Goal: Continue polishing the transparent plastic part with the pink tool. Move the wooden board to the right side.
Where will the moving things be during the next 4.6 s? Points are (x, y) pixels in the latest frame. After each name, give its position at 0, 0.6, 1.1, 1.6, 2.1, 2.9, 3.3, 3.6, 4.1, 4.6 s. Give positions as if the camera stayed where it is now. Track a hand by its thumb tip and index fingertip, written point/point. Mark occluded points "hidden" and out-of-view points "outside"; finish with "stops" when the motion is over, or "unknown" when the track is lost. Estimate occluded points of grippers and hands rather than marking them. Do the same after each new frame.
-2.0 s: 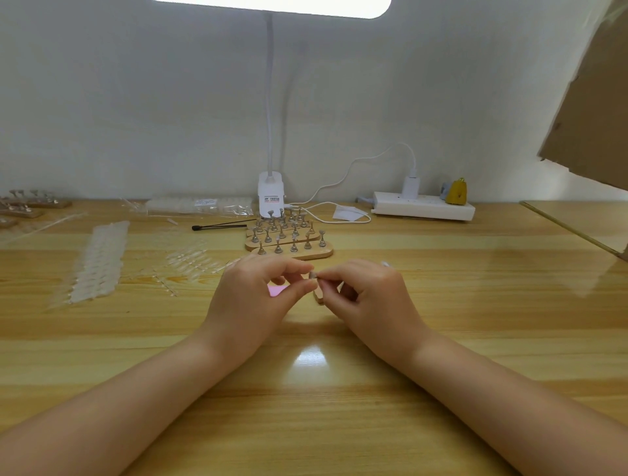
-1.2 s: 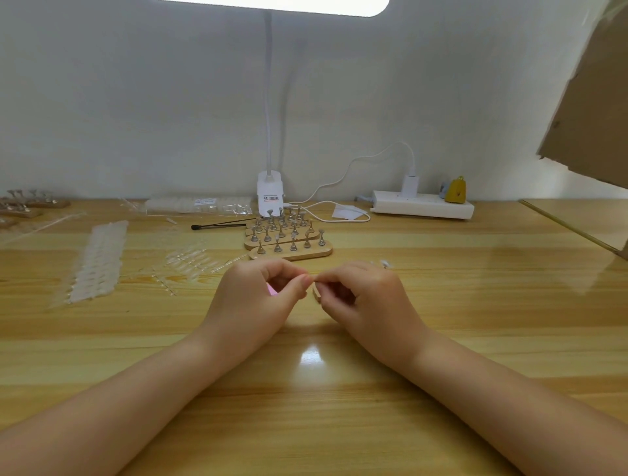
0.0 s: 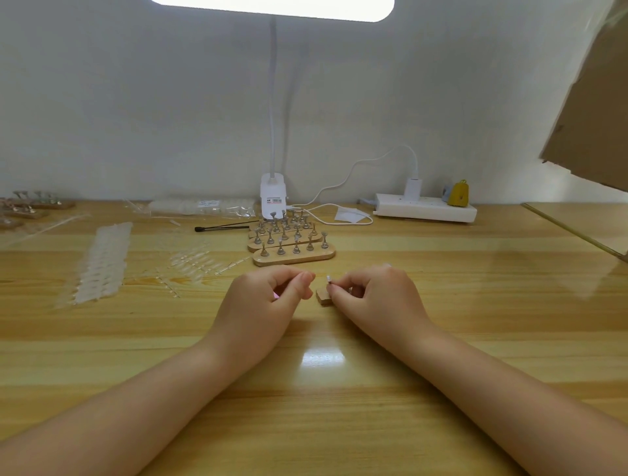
narrow wooden board with nail stands: (324, 298) (324, 298) (355, 292) (440, 257) (607, 232) (612, 229) hidden hidden hidden hidden
clear nail tip: (328, 279) (332, 279) (324, 278) (406, 241) hidden hidden hidden hidden hidden hidden
small metal nail stand: (329, 286) (332, 291) (324, 289) (405, 250) hidden hidden hidden hidden hidden hidden
left hand: (309, 275)/(318, 278) (311, 277)/(320, 284) (311, 277)/(321, 284) (382, 235)/(388, 246) (446, 252)/(429, 264) (452, 248)/(433, 265) (446, 249)/(430, 266) (442, 249)/(425, 263) (315, 254)/(299, 242) (254, 262)/(250, 236)
right hand: (327, 282)/(326, 290) (389, 256)/(396, 247) (388, 297)/(390, 283) (466, 277)/(469, 277) (599, 256)/(622, 267) (573, 253)/(561, 245) (581, 247)/(583, 240) (538, 244)/(540, 236) (401, 263)/(398, 266) (326, 248)/(334, 261)

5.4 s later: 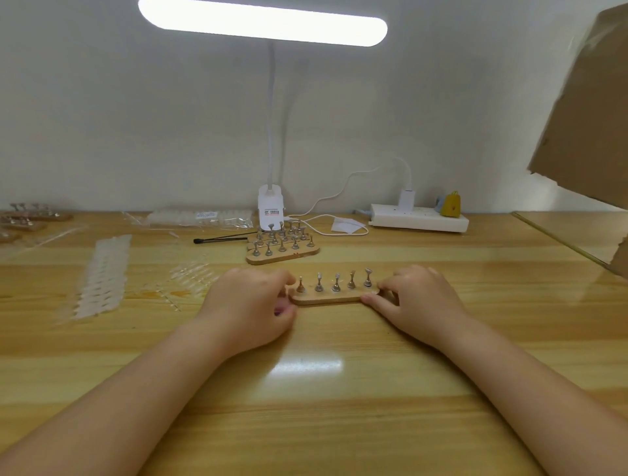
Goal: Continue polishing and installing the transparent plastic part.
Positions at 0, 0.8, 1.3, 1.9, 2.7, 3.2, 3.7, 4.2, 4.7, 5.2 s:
pink nail buffer: (280, 308) (280, 308) hidden hidden hidden hidden hidden hidden (293, 255) (323, 273)
clear sprue of nail tips: (194, 278) (257, 268) (313, 260) (326, 249) (314, 259) (326, 271) (343, 353) stops
clear nail tip: hidden hidden hidden hidden (323, 286) (362, 260) (351, 272) (348, 276) (336, 274) (336, 280)
small metal nail stand: (368, 280) (356, 284) (356, 284) (356, 284) (356, 284) (356, 284) (356, 284) hidden hidden hidden
left hand: (298, 298)/(298, 273) (181, 273)/(184, 284) (292, 265)/(294, 261) (328, 277)/(299, 241) (318, 282)/(319, 289) (324, 310)/(322, 309) (322, 312)/(292, 313) (292, 278)/(260, 269) (297, 253)/(293, 244) (323, 280)/(331, 260)
right hand: (359, 291)/(375, 294) (352, 284)/(363, 289) (318, 283)/(323, 305) (332, 274)/(336, 283) (321, 295)/(324, 296) (357, 267)/(360, 273) (348, 272)/(351, 284) (345, 275)/(348, 287) (334, 278)/(336, 286) (338, 283)/(338, 285)

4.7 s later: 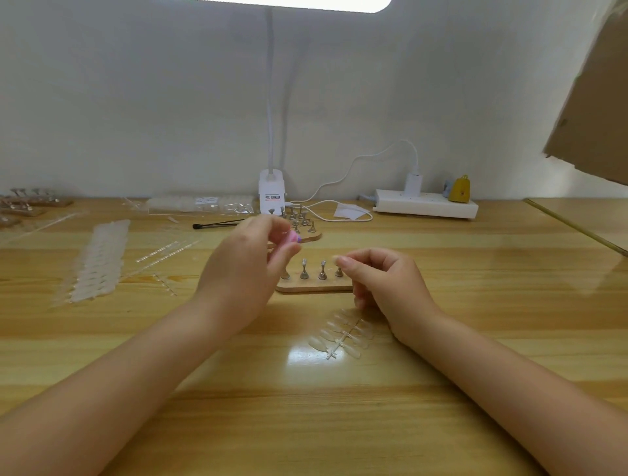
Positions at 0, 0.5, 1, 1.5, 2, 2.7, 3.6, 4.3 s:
pink nail buffer: (291, 238) (322, 256) (316, 261) (335, 270) (340, 254) (370, 295) (348, 275) (347, 270)
left hand: (296, 236)/(292, 226) (322, 263)/(330, 242) (313, 265)/(322, 243) (333, 273)/(340, 256) (331, 268)/(339, 255) (341, 279)/(364, 274) (321, 271)/(350, 270) (327, 272)/(353, 267)
right hand: (335, 263)/(337, 270) (338, 267)/(338, 269) (340, 265)/(338, 267) (343, 267)/(344, 270) (341, 264)/(342, 270) (341, 281)/(342, 282) (340, 275)/(342, 281) (340, 266)/(339, 274)

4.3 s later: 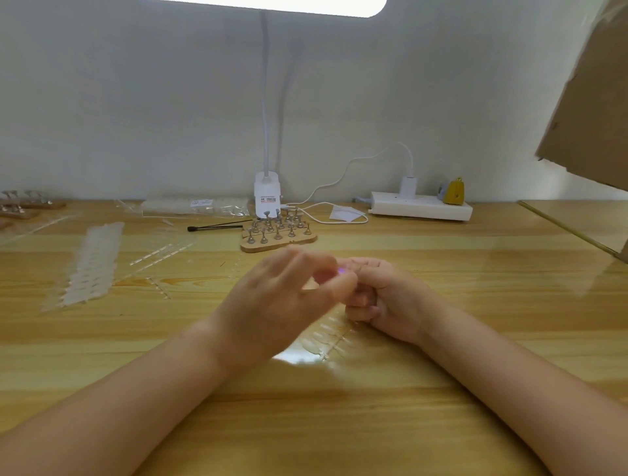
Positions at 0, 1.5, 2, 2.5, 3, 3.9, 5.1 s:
pink nail buffer: (341, 272) (344, 281) (350, 288) (356, 295) (317, 260) hidden (345, 279)
left hand: (321, 274)/(347, 269) (323, 273)/(339, 264) (309, 273)/(334, 262) (325, 277)/(350, 273) (294, 268)/(315, 248) (318, 274)/(335, 257) (331, 274)/(341, 258)
right hand: (335, 268)/(333, 277) (332, 269)/(338, 285) (328, 274)/(340, 285) (329, 282)/(340, 288) (330, 260)/(338, 281) (329, 259)/(334, 276) (328, 257)/(337, 281)

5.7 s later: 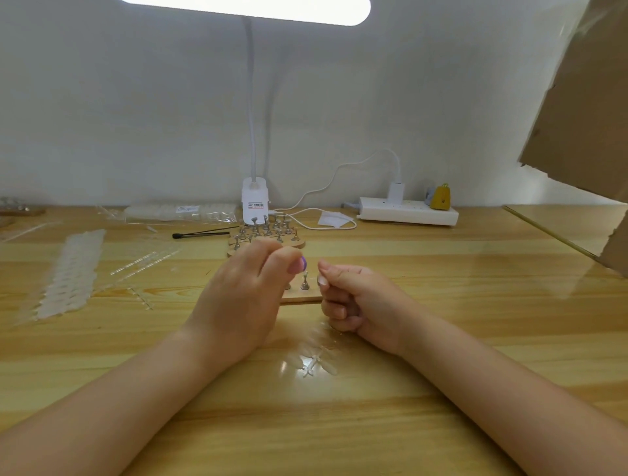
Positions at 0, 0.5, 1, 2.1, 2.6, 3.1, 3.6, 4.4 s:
pink nail buffer: (298, 265) (294, 263) (298, 269) (296, 269) (297, 323) stops
clear nail tip: (322, 280) (311, 288) (308, 279) (324, 276) (309, 279) (289, 275) (288, 275) (301, 280)
small metal nail stand: hidden hidden hidden hidden hidden hidden (341, 274) (310, 276)
left hand: (287, 270)/(295, 254) (287, 269)/(290, 253) (298, 267)/(299, 250) (284, 270)/(292, 259) (318, 291)/(307, 269) (306, 282)/(293, 263) (299, 282)/(289, 266) (309, 289)/(302, 271)
right hand: (316, 263)/(325, 287) (310, 287)/(322, 280) (310, 279)/(306, 283) (320, 273)/(319, 285) (309, 280)/(307, 292) (335, 265)/(323, 279) (336, 277)/(337, 273) (313, 281)/(310, 280)

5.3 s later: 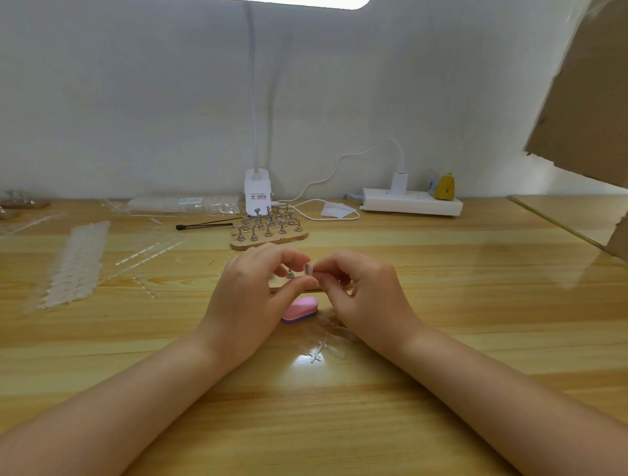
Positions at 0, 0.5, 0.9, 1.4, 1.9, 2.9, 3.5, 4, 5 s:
clear sprue of nail tips: (325, 341) (325, 341) (325, 341) (325, 341) (325, 341) (330, 334) (295, 269) (309, 271) (315, 289)
clear nail tip: (308, 269) (308, 271) (307, 269) (306, 266) (343, 252) (342, 263) hidden hidden hidden
small metal nail stand: (313, 272) (313, 273) (312, 274) (312, 275) (344, 260) (342, 273) hidden hidden hidden
left hand: (317, 281)/(311, 263) (320, 282)/(314, 260) (323, 290)/(309, 268) (314, 276)/(308, 263) (317, 299)/(314, 286) (344, 354)/(337, 325) (278, 241)/(297, 254) (301, 268)/(296, 256) (265, 238)/(266, 240)
right hand: (317, 274)/(311, 274) (312, 270)/(302, 269) (307, 276)/(306, 277) (312, 281)/(302, 272) (336, 257)/(343, 267) (348, 257)/(358, 250) (309, 270)/(310, 285) (317, 263)/(318, 285) (339, 274)/(314, 280)

